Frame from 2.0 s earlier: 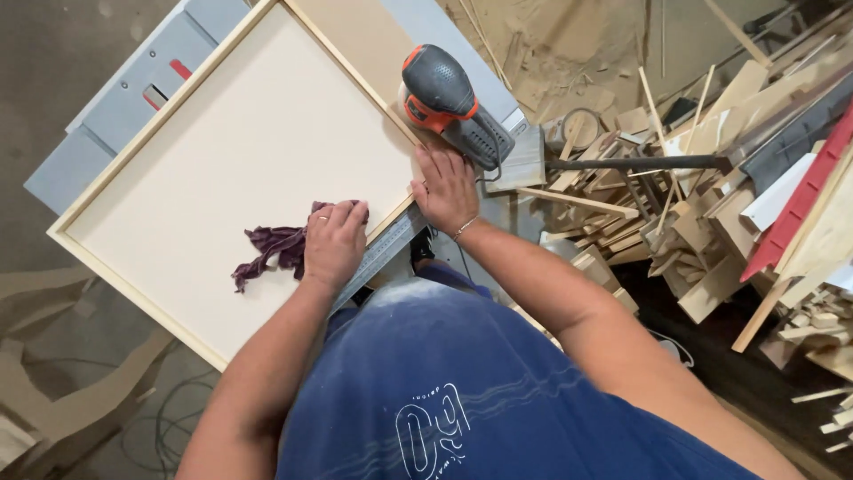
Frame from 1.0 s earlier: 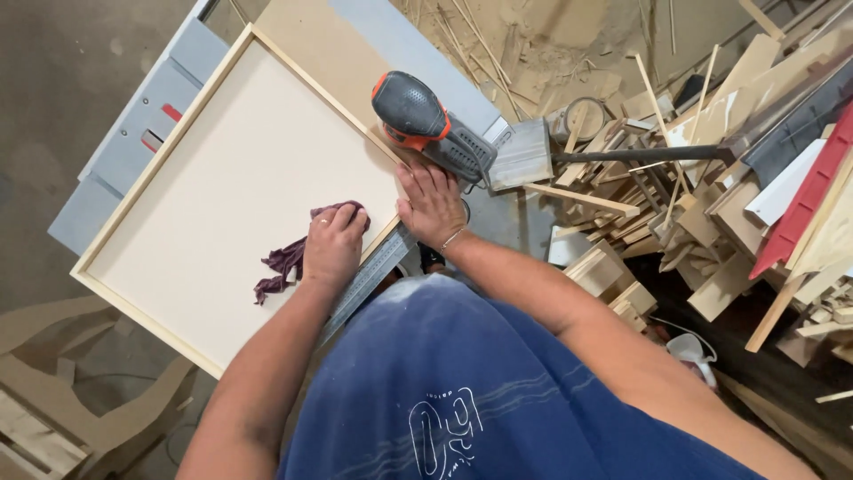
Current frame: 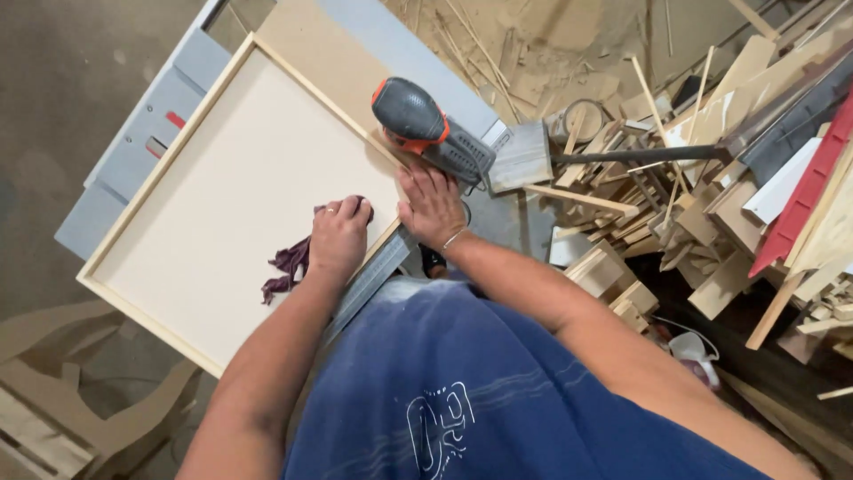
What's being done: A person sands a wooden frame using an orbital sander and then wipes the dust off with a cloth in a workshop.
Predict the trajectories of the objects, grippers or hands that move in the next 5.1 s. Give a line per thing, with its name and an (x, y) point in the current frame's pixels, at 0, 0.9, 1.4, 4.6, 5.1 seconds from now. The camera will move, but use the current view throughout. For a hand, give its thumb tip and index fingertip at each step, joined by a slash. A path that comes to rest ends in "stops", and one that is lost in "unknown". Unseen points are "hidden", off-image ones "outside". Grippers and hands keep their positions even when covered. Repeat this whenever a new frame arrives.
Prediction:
dark purple cloth: (301, 252) (353, 213) (277, 99) (117, 306) (205, 394)
left hand: (361, 224)/(366, 207) (384, 245)/(387, 206) (293, 94)/(272, 65) unknown
right hand: (398, 204)/(394, 170) (398, 204)/(395, 170) (402, 207)/(398, 173) (134, 303)/(115, 298) (223, 406)/(213, 398)

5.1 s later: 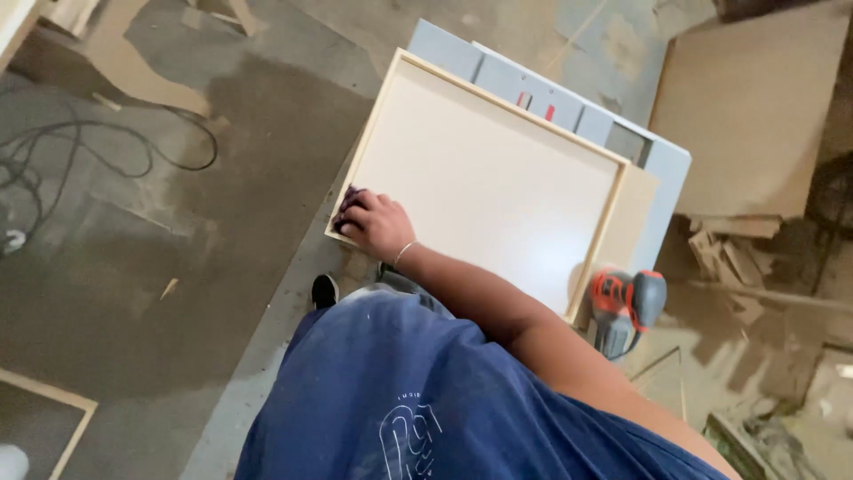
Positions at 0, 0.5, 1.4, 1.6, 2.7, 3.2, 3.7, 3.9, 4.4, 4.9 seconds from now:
dark purple cloth: (349, 209) (552, 280) (547, 206) (435, 179) (40, 226) outside outside outside outside outside
right hand: (342, 230)/(346, 218) (553, 293)/(558, 288) (524, 216)/(550, 202) (435, 204)/(435, 188) (39, 272)/(5, 213) outside outside outside outside outside

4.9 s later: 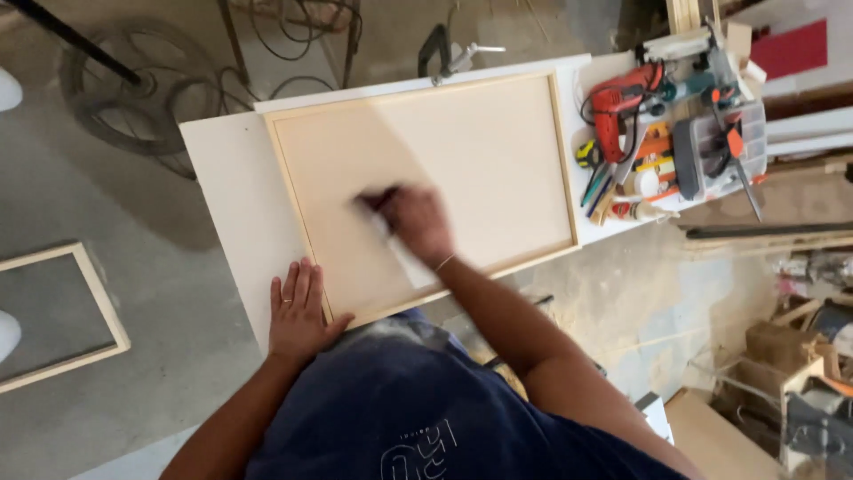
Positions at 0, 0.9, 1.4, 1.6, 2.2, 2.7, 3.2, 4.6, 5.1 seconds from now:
dark purple cloth: (380, 204) (531, 203) (369, 279) (327, 193) (368, 290) (487, 263) (551, 257) (373, 159) (389, 169)
left hand: (354, 316)/(319, 268) (355, 338)/(326, 269) (346, 341)/(321, 269) (344, 344)/(319, 272) (339, 343)/(318, 272) (349, 341)/(323, 271) (416, 307)/(405, 247) stops
right hand: (384, 208)/(380, 201) (526, 219)/(527, 209) (342, 303)/(336, 299) (311, 198)/(314, 193) (354, 319)/(351, 305) (481, 271)/(488, 272) (564, 240)/(562, 250) (305, 147)/(298, 131) (380, 193)/(377, 193)

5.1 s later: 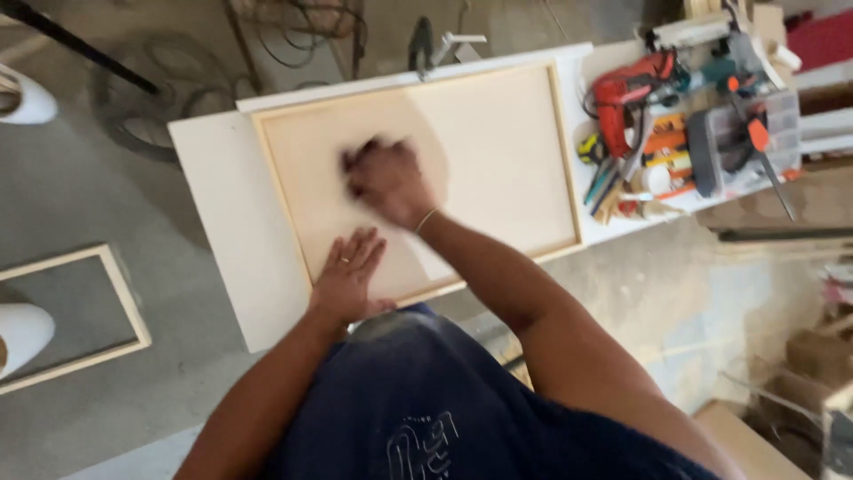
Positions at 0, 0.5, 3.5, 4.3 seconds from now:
dark purple cloth: (367, 163) (412, 218) (559, 380) (509, 377)
wooden framed panel: (420, 187) (420, 187) (152, 289) (298, 221)
wooden framed panel: hidden hidden (567, 249) (487, 258)
left hand: (393, 309)/(384, 244) (398, 309)/(382, 236) outside (301, 249)/(285, 252)
right hand: (357, 187)/(354, 187) (394, 240)/(390, 219) (600, 349)/(590, 338) (539, 333)/(539, 326)

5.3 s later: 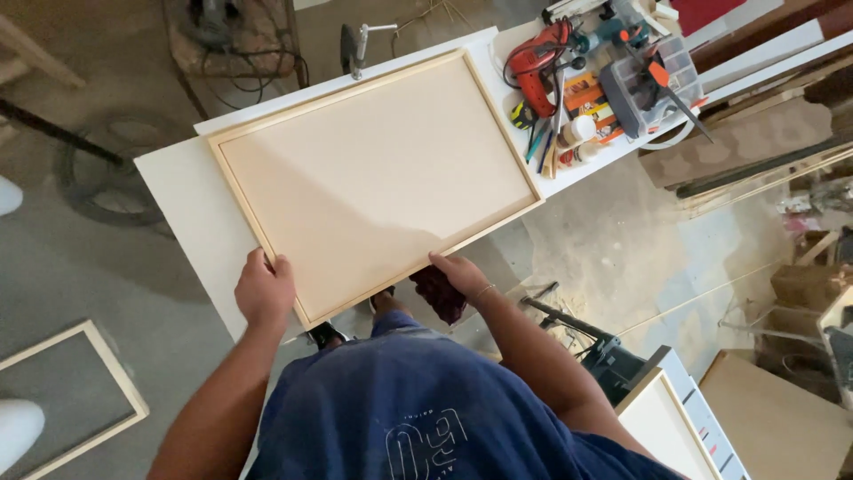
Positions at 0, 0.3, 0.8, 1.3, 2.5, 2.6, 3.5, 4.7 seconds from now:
dark purple cloth: (440, 291) (457, 280) (433, 192) (446, 73) (442, 96) (436, 105) (284, 160) (499, 175)
left hand: (279, 260)/(267, 259) (280, 254)/(260, 246) (279, 237)/(255, 229) (275, 237)/(249, 229) (273, 238)/(249, 228) (275, 240)/(250, 226) (273, 244)/(250, 232) (292, 232)/(256, 209)
right hand: (421, 255)/(430, 272) (439, 255)/(443, 256) (422, 199)/(429, 187) (447, 78)/(455, 66) (424, 111)/(430, 104) (424, 121)/(431, 104) (227, 176)/(214, 145) (490, 189)/(499, 172)

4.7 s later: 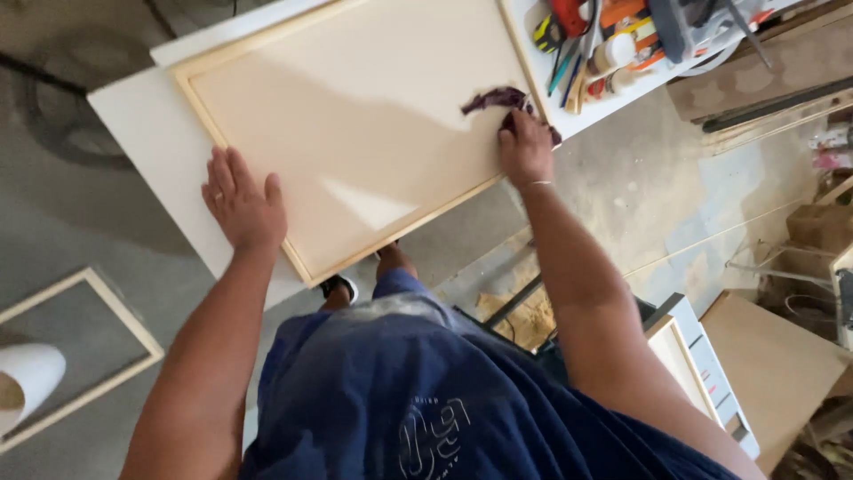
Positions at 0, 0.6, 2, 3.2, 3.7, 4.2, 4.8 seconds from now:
dark purple cloth: (513, 113) (405, 96) (523, 104) outside outside (535, 91) (502, 159)
left hand: (276, 180)/(232, 153) (274, 181)/(233, 150) (442, 176)/(421, 117) (438, 177)/(409, 125) (447, 169)/(423, 109) (445, 175)/(422, 115) (431, 146)/(411, 122)
right hand: (502, 130)/(513, 109) (391, 106)/(388, 83) (505, 122)/(528, 98) (468, 14)/outside outside (512, 133)/(542, 119) (452, 169)/(470, 175)

